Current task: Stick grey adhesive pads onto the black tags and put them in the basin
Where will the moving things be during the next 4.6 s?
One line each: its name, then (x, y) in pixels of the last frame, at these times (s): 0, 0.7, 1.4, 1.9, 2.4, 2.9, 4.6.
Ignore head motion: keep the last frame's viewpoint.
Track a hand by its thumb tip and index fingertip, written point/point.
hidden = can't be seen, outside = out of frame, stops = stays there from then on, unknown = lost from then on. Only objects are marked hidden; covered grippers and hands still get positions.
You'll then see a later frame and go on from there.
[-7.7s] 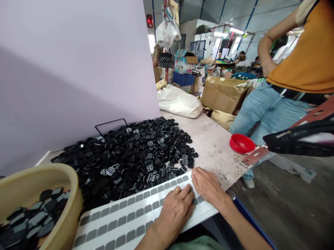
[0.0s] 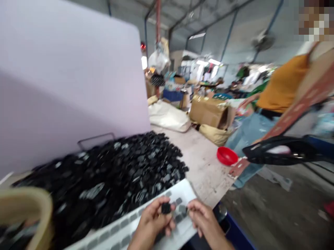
white sheet of grey adhesive pads: (140, 229) (140, 229) (140, 229) (140, 229) outside (129, 249) outside
black tag: (166, 208) (173, 221) (175, 223) (178, 220) hidden hidden hidden
grey adhesive pad: (182, 209) (176, 219) (175, 223) (177, 220) hidden hidden hidden
left hand: (177, 218)/(170, 204) (181, 232)/(178, 214) (180, 232)/(178, 215) (175, 214)/(176, 218) (187, 223)/(193, 231) (188, 226)/(196, 231) unknown
right hand: (188, 214)/(187, 216) (188, 221)/(181, 222) (188, 225)/(179, 223) (189, 222)/(182, 225) (190, 199)/(189, 203) (187, 200)/(186, 204) (165, 221)/(156, 200)

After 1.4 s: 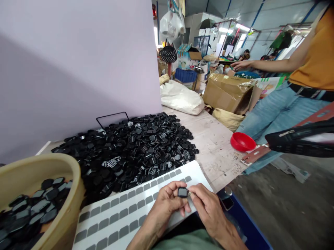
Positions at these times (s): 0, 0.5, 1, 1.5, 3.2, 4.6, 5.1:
black tag: hidden hidden hidden hidden (168, 171) (180, 186) (180, 186)
left hand: (188, 201)/(187, 186) (184, 186)/(184, 189) (195, 194)/(199, 201) (195, 197)/(202, 202) unknown
right hand: (195, 196)/(187, 193) (196, 193)/(189, 195) (198, 175)/(197, 178) (195, 175)/(194, 178) (174, 190)/(165, 172) (191, 187)/(183, 184) (191, 188)/(183, 184)

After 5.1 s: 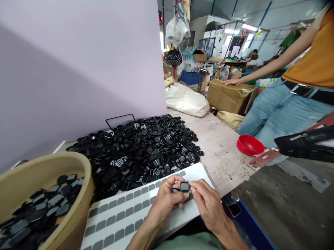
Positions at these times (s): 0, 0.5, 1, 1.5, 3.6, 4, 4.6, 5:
white sheet of grey adhesive pads: (148, 209) (148, 209) (146, 208) (154, 202) (157, 214) stops
black tag: hidden hidden hidden hidden hidden hidden (155, 153) (138, 148)
left hand: (190, 195)/(184, 182) (189, 196)/(184, 184) (182, 182)/(181, 182) (204, 180)/(205, 182) unknown
right hand: (195, 190)/(187, 185) (195, 191)/(186, 189) (215, 183)/(209, 184) (213, 185)/(212, 188) (219, 172)/(218, 170) stops

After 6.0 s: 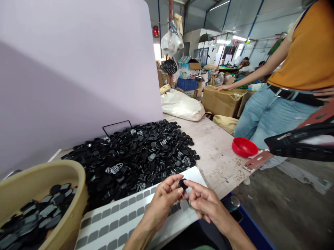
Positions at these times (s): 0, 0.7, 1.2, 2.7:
white sheet of grey adhesive pads: (142, 215) (142, 215) (142, 215) (142, 237)
black tag: (183, 184) (187, 194) (188, 195) hidden
grey adhesive pad: (185, 203) (190, 192) (188, 195) hidden
left hand: (183, 188)/(183, 177) (194, 203)/(189, 189) (196, 204)/(190, 189) (195, 190)/(191, 189)
right hand: (192, 203)/(182, 184) (201, 197)/(195, 191) (200, 199)/(191, 196) (202, 202)/(203, 209)

